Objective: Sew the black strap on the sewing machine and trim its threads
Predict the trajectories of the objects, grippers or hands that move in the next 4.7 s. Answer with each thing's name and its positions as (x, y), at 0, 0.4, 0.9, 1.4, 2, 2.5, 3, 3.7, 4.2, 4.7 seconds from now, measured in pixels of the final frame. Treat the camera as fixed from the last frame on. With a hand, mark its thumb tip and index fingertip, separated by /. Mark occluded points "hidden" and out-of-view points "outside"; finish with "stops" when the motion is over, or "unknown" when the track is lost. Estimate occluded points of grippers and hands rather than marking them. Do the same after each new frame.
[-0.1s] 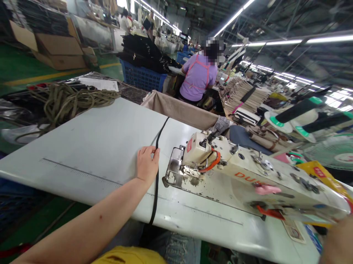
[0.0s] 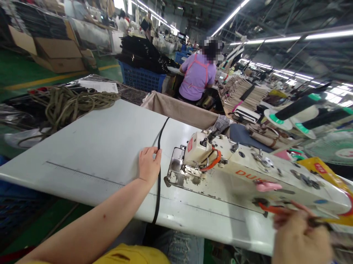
black strap: (159, 167) (156, 166) (156, 168) (154, 167) (154, 169) (163, 176) (177, 178) (182, 181) (179, 176) (181, 176)
pink thread snips: (306, 216) (194, 192) (182, 179) (167, 183) (218, 198) stops
left hand: (159, 150)/(159, 152) (158, 154)/(157, 157) (158, 164)/(159, 162) (157, 164)/(153, 151) (156, 165)/(160, 166) (173, 170)/(171, 172) (178, 168)/(175, 167) (181, 170)/(177, 171) (182, 165)/(179, 167) (180, 162)/(178, 162)
right hand: (269, 200)/(262, 196) (194, 193)/(191, 193) (182, 179)/(184, 183) (172, 187)/(172, 188) (185, 197)/(184, 187) (157, 184)/(154, 178) (174, 189)/(172, 179) (185, 187)/(184, 177) (179, 191)/(175, 182) (181, 186)/(178, 178)

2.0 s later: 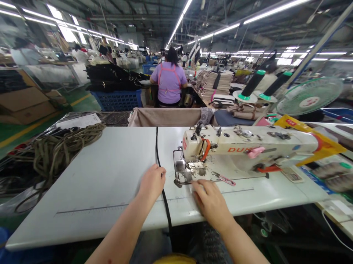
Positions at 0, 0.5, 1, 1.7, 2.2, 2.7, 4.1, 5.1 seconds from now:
black strap: (162, 178) (172, 180) (184, 176) (190, 177) (186, 174) (188, 174) stops
left hand: (162, 173)/(167, 173) (178, 171)/(177, 174) (182, 168)/(179, 168) (185, 168)/(183, 171) (185, 164)/(183, 167) (182, 162)/(181, 163) (184, 159)/(182, 159) (181, 165)/(183, 167)
right hand: (197, 190)/(193, 182) (169, 189)/(165, 185) (185, 187)/(181, 180) (194, 182)/(190, 173) (190, 187)/(184, 181) (190, 182)/(186, 176) stops

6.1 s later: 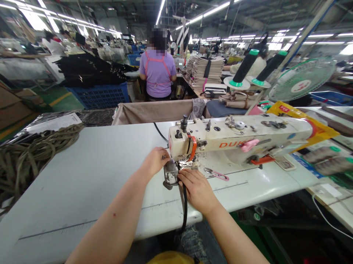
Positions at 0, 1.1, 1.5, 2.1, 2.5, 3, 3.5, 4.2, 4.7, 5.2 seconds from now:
black strap: (180, 169) (177, 167) (176, 165) (157, 145) (141, 157) (143, 191) (140, 215) (144, 225) (145, 226) (142, 232)
pink thread snips: (217, 175) (217, 175) (217, 175) (217, 175) (217, 175) (217, 175) (217, 175) (215, 173) (211, 175) (159, 212)
left hand: (167, 158)/(170, 159) (157, 139)/(154, 142) (151, 139)/(145, 133) (139, 140)/(127, 129) (124, 153)/(113, 145) (120, 193)/(117, 179) (124, 220)/(125, 200) (128, 228)/(134, 208) (133, 226)/(134, 210) (124, 220)/(131, 223)
right hand: (180, 182)/(176, 176) (181, 181)/(175, 175) (180, 181)/(175, 175) (180, 181)/(176, 175) (180, 181)/(176, 176) (179, 180)/(176, 176) (180, 180)/(175, 175) (212, 173)/(211, 166) (211, 179)/(209, 178) (152, 215)/(155, 216)

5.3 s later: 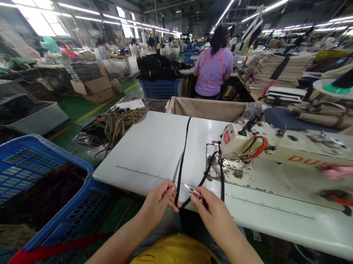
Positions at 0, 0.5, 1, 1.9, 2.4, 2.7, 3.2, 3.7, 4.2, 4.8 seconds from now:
black strap: (186, 202) (184, 205) (186, 206) (177, 185) (178, 193) (178, 193) (183, 189) (177, 198) (177, 198) (177, 207)
pink thread snips: (194, 193) (189, 191) (194, 195) (192, 193) (190, 193) (189, 197) (187, 198) (194, 196) (194, 197) (194, 201)
left hand: (178, 185)/(178, 193) (181, 190)/(179, 199) (178, 188)/(178, 198) (180, 193)/(174, 189) (182, 198)/(180, 189) (182, 198)/(181, 190) (183, 203)/(182, 201) (181, 204)/(183, 195) (181, 202)/(177, 196) (179, 193)/(176, 198)
right hand: (193, 195)/(193, 197) (189, 192)/(189, 197) (192, 195)/(195, 204) (191, 195)/(193, 201) (191, 195)/(192, 200) (191, 199)/(192, 204) (188, 200)/(189, 204) (194, 196)/(194, 199) (192, 198)/(193, 201) (191, 200)/(193, 205)

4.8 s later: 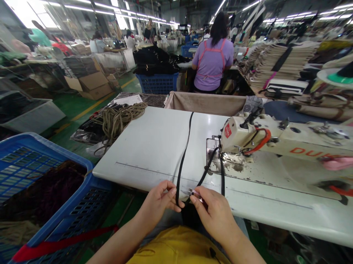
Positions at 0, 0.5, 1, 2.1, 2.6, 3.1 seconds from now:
black strap: (178, 201) (181, 201) (180, 176) (215, 140) (215, 140) (235, 180)
pink thread snips: (195, 194) (198, 192) (269, 190) (285, 187) stops
left hand: (180, 187)/(177, 192) (180, 187)/(178, 188) (169, 171)/(164, 173) unknown
right hand: (192, 194)/(194, 199) (195, 192)/(196, 196) (264, 186)/(262, 184) (322, 128)/(318, 119) (278, 172)/(276, 161) (235, 180)/(226, 166)

